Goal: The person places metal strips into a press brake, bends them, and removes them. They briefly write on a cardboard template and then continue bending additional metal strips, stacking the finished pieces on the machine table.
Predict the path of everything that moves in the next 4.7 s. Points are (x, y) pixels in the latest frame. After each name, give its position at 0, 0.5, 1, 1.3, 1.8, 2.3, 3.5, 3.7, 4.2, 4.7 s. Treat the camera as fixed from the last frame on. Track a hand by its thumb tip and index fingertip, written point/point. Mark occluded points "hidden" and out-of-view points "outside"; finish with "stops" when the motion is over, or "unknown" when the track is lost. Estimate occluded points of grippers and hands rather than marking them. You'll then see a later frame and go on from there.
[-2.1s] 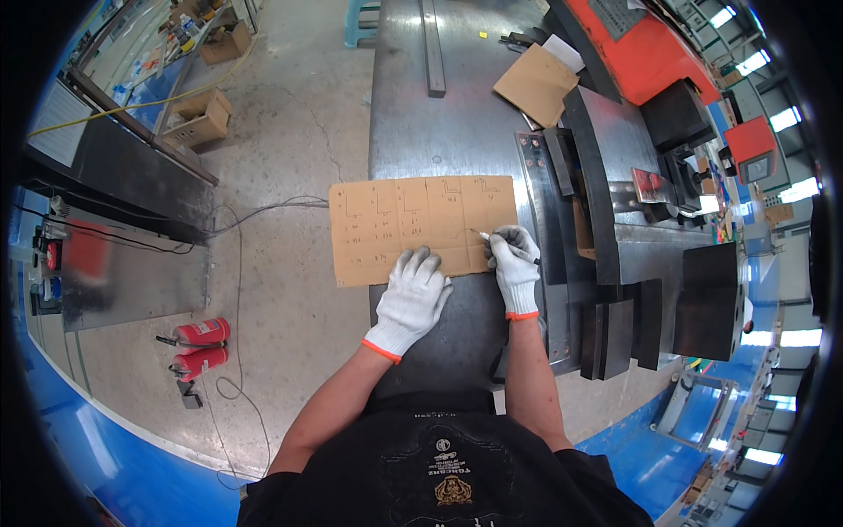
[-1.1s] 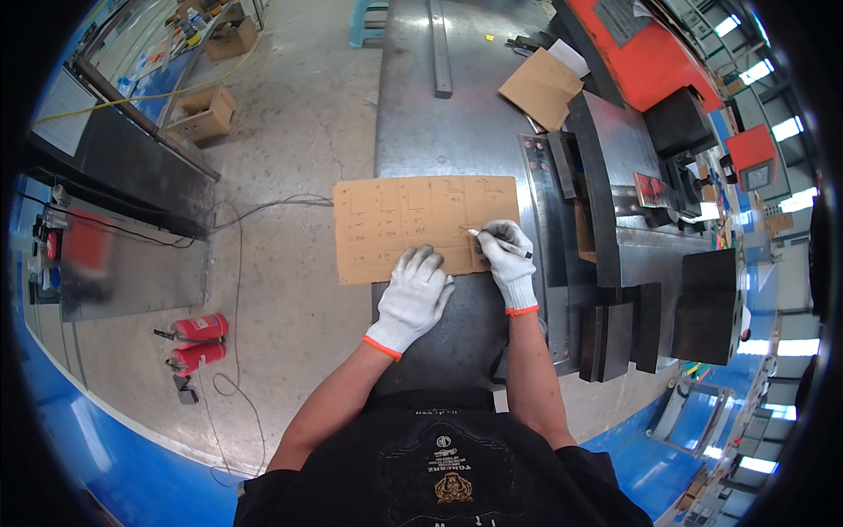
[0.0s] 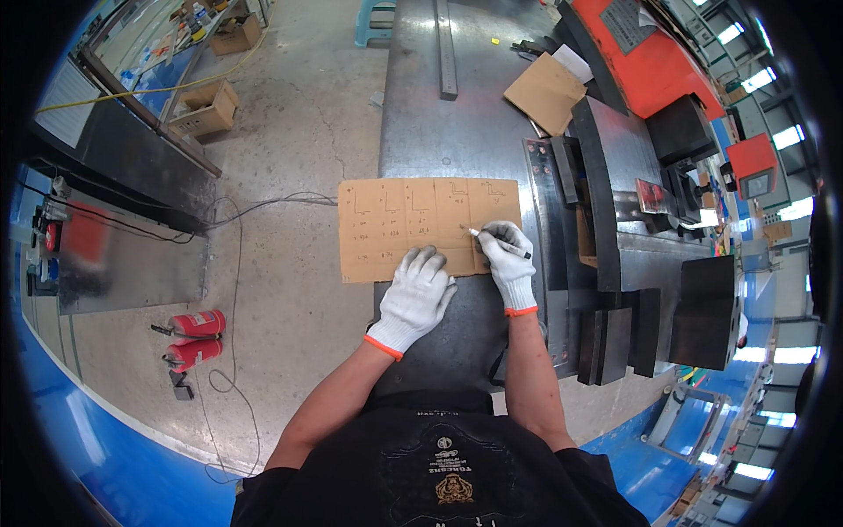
white marker pen with black end: (499, 242) (501, 242) (506, 247) (493, 244) (496, 244) (506, 245) (476, 343) (485, 292) (499, 294) (499, 294)
right hand: (481, 233)/(483, 230) (483, 232)/(485, 230) (487, 235)/(490, 233) (478, 235)/(483, 234) (478, 234)/(485, 232) (489, 233)/(492, 232) (499, 321)/(479, 310) (529, 322)/(533, 304) (616, 411)/(611, 400) (686, 381)/(686, 371)

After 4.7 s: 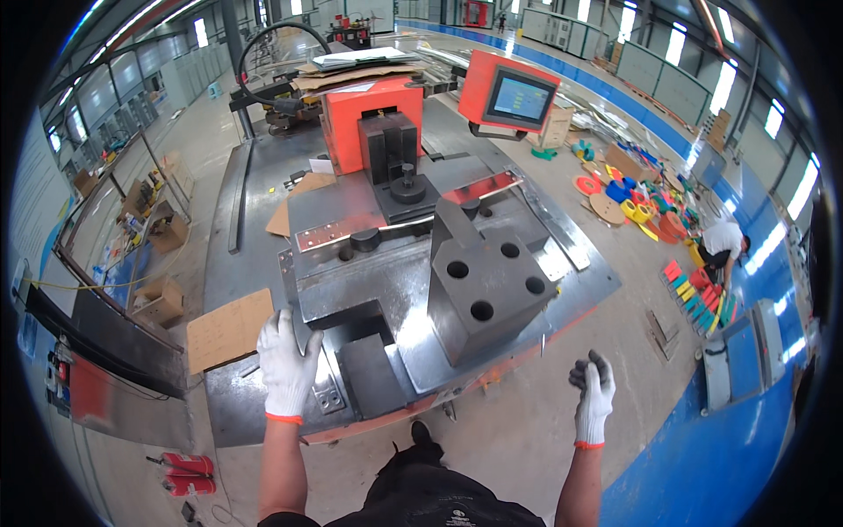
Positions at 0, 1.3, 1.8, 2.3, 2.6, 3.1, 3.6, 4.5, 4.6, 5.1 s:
bent shiny metal strip with end holes: (408, 219) (414, 230) (410, 223) (393, 224) (382, 228) (382, 211) (316, 257) (169, 228) (117, 176) (225, 212)
left hand: (315, 337)/(285, 307) (405, 237)/(362, 210) (402, 232)/(363, 201) (333, 243)/(339, 212) (347, 236)/(349, 223) (349, 228)/(349, 220) (229, 278)/(228, 261) (158, 270)/(148, 245) (144, 230)/(123, 218) (164, 211)/(168, 196)
right hand: (590, 364)/(589, 352) (427, 226)/(440, 203) (424, 220)/(434, 197) (426, 216)/(438, 196) (433, 211)/(441, 193) (420, 207)/(421, 168) (407, 221)/(414, 170) (412, 210)/(416, 163) (410, 184)/(416, 147) (352, 192)/(331, 159)

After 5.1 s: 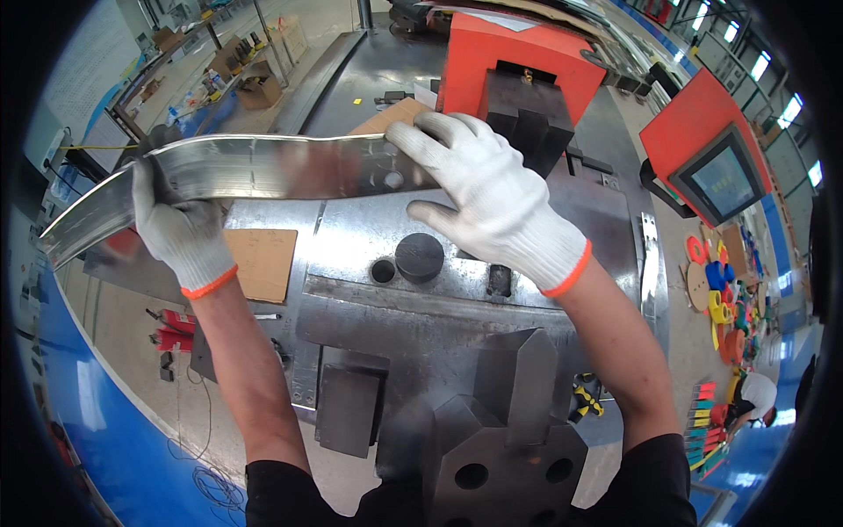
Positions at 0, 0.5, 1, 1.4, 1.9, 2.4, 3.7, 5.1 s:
bent shiny metal strip with end holes: (224, 167) (288, 223) (299, 209) (294, 259) (307, 261) (327, 246) (334, 228) (334, 228)
left hand: (132, 171)/(144, 143) (221, 198)/(235, 187) (244, 205)/(257, 193) (226, 288)/(232, 266) (224, 366)/(229, 333) (314, 404)/(315, 390) (471, 196)/(465, 200) (481, 182)/(458, 192)
right hand: (417, 209)/(400, 139) (552, 221)/(563, 197) (535, 236)/(554, 212) (533, 240)/(554, 208) (531, 240)/(549, 210) (535, 237)/(543, 214) (543, 212)/(541, 217) (539, 193)/(545, 211)

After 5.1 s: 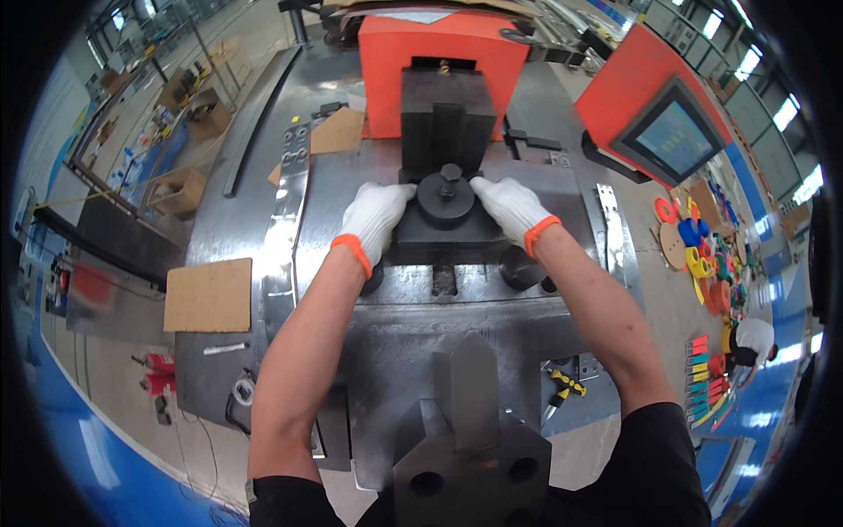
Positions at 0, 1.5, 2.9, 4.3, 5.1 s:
bent shiny metal strip with end holes: (281, 244) (285, 296) (270, 287) (350, 252) (355, 250)
left hand: (413, 183)/(395, 196) (223, 408)/(203, 376) (158, 349)/(162, 310) (249, 271)/(263, 238) (290, 264)/(307, 231)
right hand: (475, 183)/(488, 200) (478, 174)/(501, 188) (488, 171)/(510, 189) (495, 229)/(513, 192) (506, 284)/(523, 216)

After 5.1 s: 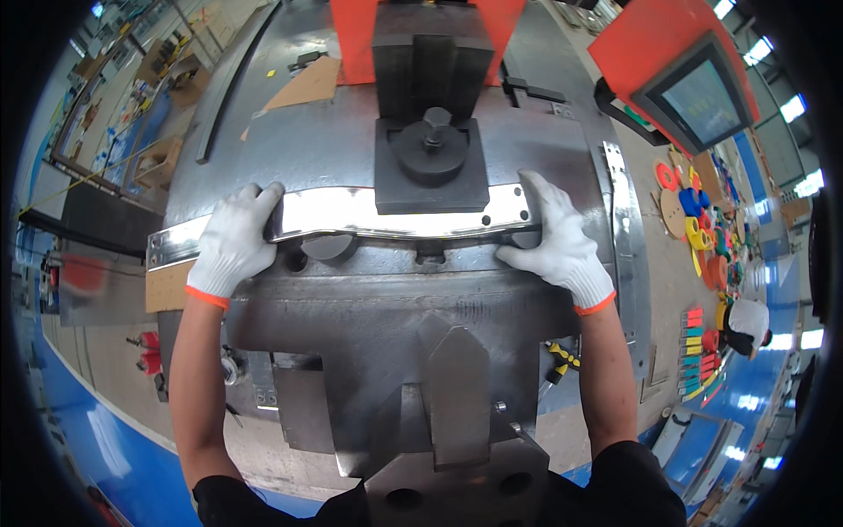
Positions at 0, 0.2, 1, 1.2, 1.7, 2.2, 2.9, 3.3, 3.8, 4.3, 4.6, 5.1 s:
bent shiny metal strip with end holes: (332, 211) (333, 214) (331, 217) (329, 218) (331, 218) (332, 218) (330, 219) (329, 220) (331, 218) (322, 216) (327, 200) (303, 193)
left hand: (260, 232)/(277, 193) (268, 231)/(278, 194) (266, 232)/(277, 199) (266, 235)/(276, 201) (266, 236)/(278, 200) (261, 236)/(280, 197) (264, 236)/(276, 199) (264, 235)/(277, 199) (262, 238)/(279, 199) (269, 238)/(284, 197) (269, 218)/(284, 178) (251, 206)/(266, 173)

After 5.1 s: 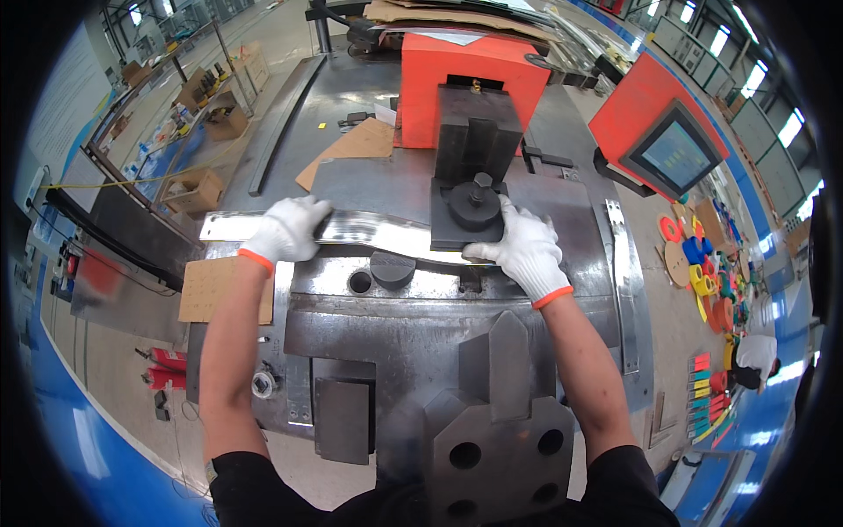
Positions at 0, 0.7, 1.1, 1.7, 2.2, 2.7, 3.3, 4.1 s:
bent shiny metal strip with end holes: (362, 231) (186, 304) (225, 525) (627, 328) (609, 287) (605, 289) (612, 289) (614, 292)
left hand: (310, 237)/(326, 211) (186, 390)/(160, 366) outside (612, 404)/(595, 396) (615, 323)/(601, 323) (618, 326)/(603, 322) (621, 355)/(605, 350) (621, 343)/(611, 341)
right hand: (465, 257)/(505, 198) (472, 254)/(498, 208) (633, 376)/(640, 351) (662, 436)/(663, 424) (688, 335)/(683, 325) (646, 234)/(637, 215) (611, 213)/(593, 210) (610, 206)/(595, 206)

